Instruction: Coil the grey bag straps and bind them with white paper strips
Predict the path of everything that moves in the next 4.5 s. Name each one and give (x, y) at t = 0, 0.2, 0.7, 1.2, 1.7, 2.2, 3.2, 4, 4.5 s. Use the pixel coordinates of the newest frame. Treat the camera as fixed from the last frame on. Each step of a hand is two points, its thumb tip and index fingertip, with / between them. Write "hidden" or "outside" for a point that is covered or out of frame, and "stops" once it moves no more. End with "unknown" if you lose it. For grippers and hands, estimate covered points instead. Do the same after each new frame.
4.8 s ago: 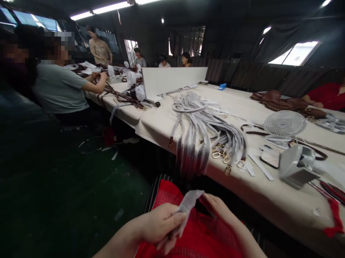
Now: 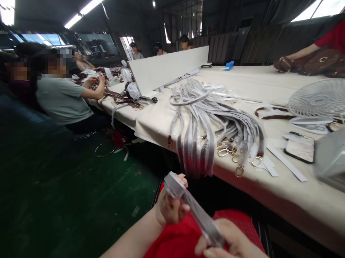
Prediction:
grey wrapped bag strap: (193, 206) (205, 204) (190, 191) (183, 188) (202, 203) (198, 225) (198, 207) (189, 207) (200, 200)
left hand: (194, 208)/(188, 185) (204, 212)/(200, 206) (174, 177)/(185, 207) (173, 165)/(181, 160) (196, 206)/(190, 202) (196, 220)/(185, 244) (197, 202)/(187, 226) (189, 179)/(195, 211) (194, 173)/(202, 185)
right hand: (204, 254)/(197, 256) (219, 215)/(218, 227) (207, 208)/(203, 196) (191, 214)/(186, 237) (211, 202)/(211, 219) (205, 217)/(210, 232) (207, 201)/(209, 210) (200, 188)/(193, 198) (197, 192)/(196, 192)

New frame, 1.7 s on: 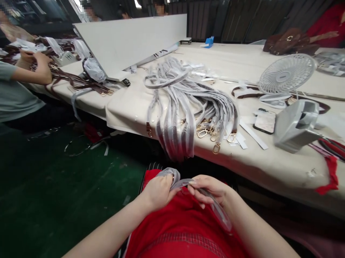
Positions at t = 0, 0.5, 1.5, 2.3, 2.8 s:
grey wrapped bag strap: (182, 183) (179, 203) (178, 188) (170, 189) (179, 182)
left hand: (178, 187)/(173, 184) (177, 199)/(168, 222) (176, 185)/(168, 207) (170, 164)/(176, 192) (173, 158)/(182, 168)
right hand: (190, 182)/(191, 196) (185, 196)/(190, 206) (186, 181)/(189, 189) (178, 171)/(173, 181) (176, 175)/(176, 175)

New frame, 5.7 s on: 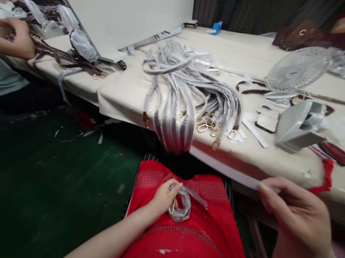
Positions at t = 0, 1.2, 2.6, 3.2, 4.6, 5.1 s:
grey wrapped bag strap: (182, 204) (178, 210) (184, 216) (182, 216) hidden hidden
white paper strip: (226, 171) (182, 194) (186, 191) (185, 203) hidden hidden
left hand: (183, 183)/(180, 189) (180, 186)/(177, 194) (183, 198)/(179, 192) (186, 206)/(184, 200) unknown
right hand: (260, 185)/(262, 190) (189, 186)/(191, 193) (185, 194)/(188, 199) (187, 198)/(186, 202) (340, 138)/(341, 133) (324, 136)/(316, 138)

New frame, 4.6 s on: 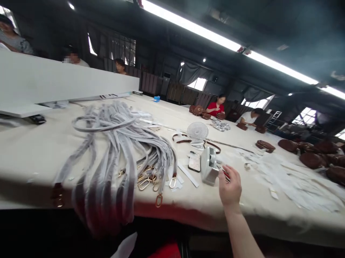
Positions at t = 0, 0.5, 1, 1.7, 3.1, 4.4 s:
right hand: (220, 172)/(221, 168) (217, 171)/(217, 172) (188, 204)/(189, 207) outside outside outside

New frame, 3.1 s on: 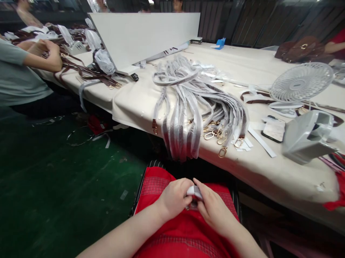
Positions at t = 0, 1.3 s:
grey wrapped bag strap: (193, 198) (198, 203)
white paper strip: (191, 191) (193, 202)
right hand: (201, 203)/(192, 181) (189, 185)/(192, 191)

